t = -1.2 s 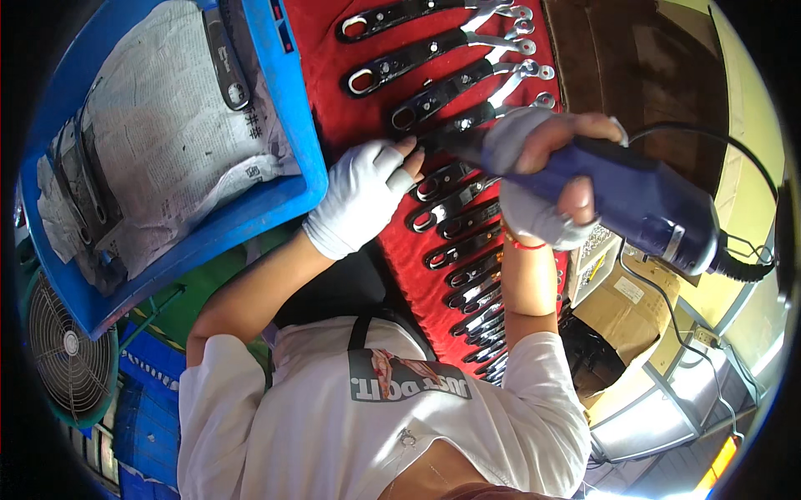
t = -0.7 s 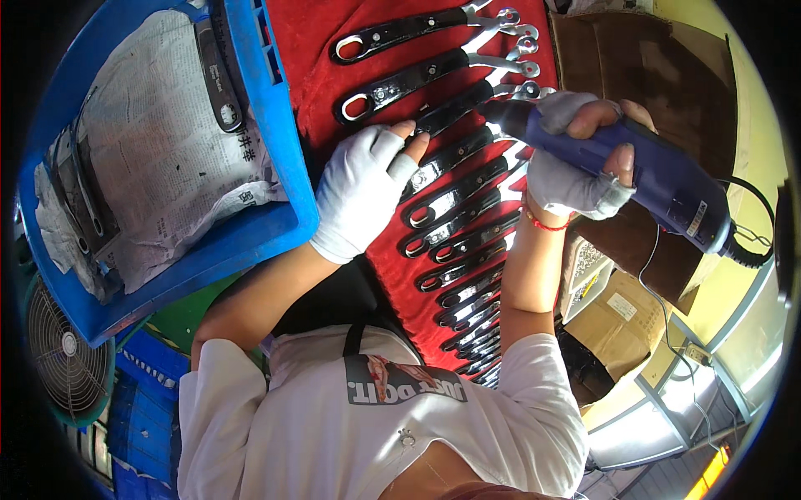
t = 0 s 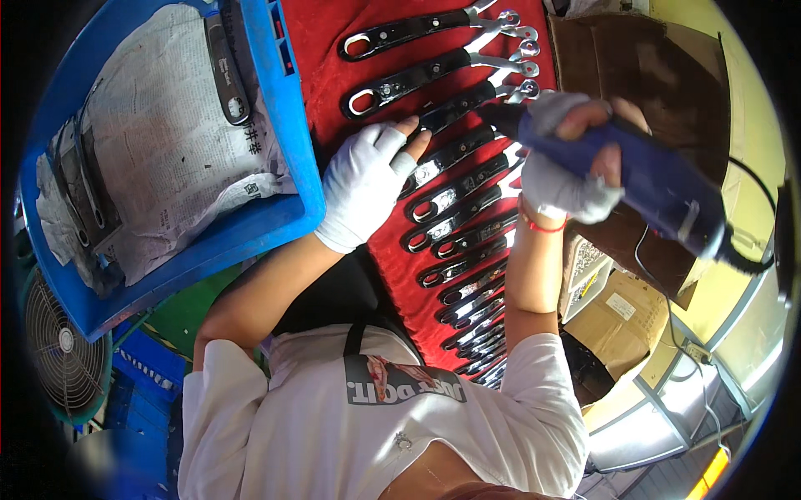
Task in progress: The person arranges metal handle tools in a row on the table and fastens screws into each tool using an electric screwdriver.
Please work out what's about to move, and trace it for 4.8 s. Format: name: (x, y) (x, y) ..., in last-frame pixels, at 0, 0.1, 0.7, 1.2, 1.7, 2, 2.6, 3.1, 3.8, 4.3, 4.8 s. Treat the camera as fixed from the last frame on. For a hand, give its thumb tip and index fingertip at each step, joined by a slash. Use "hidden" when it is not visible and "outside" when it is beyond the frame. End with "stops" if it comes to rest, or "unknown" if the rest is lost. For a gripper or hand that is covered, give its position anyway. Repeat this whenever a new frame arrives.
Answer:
purple electric screwdriver: (628, 169) (621, 186) (596, 206) (622, 109) (618, 81) (616, 121) (581, 110) (564, 122) (619, 37) (614, 25) (609, 8)
left hand: (421, 152)/(419, 128) (419, 154)/(418, 129) (417, 155)/(418, 130) (381, 140)/(404, 94) (371, 143)/(398, 91) (376, 145)/(398, 104) (376, 153)/(400, 108) (378, 155)/(404, 109) (414, 91)/(382, 39) (419, 95)/(386, 42) (428, 101)/(388, 45)
right hand: (623, 166)/(624, 92) (620, 192)/(622, 107) (549, 215)/(548, 114) (618, 102)/(611, 37) (581, 71)/(569, 1) (612, 128)/(600, 25) (570, 123)/(556, 15) (527, 131)/(518, 22) (611, 19)/outside (596, 9)/outside outside

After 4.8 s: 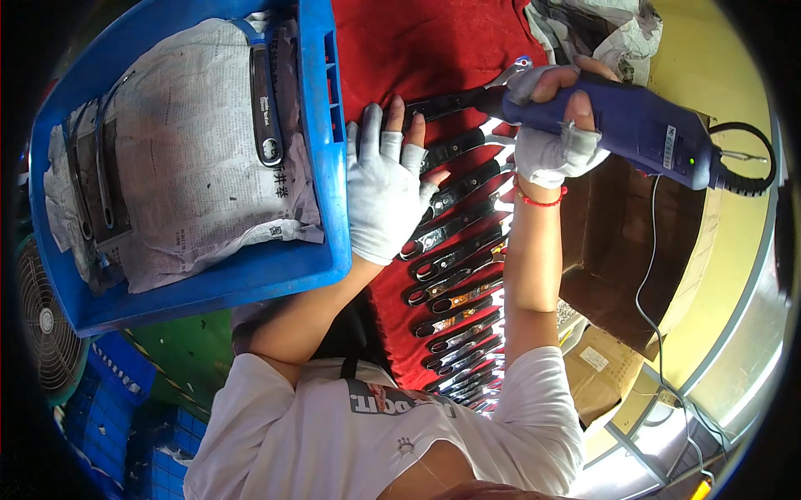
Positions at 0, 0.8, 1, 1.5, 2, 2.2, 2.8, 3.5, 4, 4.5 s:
purple electric screwdriver: (613, 122) (600, 133) (597, 134) (595, 131) (567, 102) (577, 202) (511, 446) (589, 330) (572, 301) (567, 306)
left hand: (444, 173)/(418, 117) (444, 174)/(422, 121) (444, 174)/(420, 121) (445, 174)/(421, 124) (445, 172)/(420, 119) (458, 223)/(458, 193) outside outside (441, 128)/(443, 92) (424, 24)/(422, 9)
right hand: (588, 100)/(588, 55) (536, 115)/(531, 41) (521, 116)/(528, 39) (560, 124)/(546, 48) (532, 98)/(538, 56) (558, 223)/(584, 194) (512, 448)/(518, 435) (570, 363)/(579, 361) (564, 333)/(577, 336) (471, 434)/(472, 438)

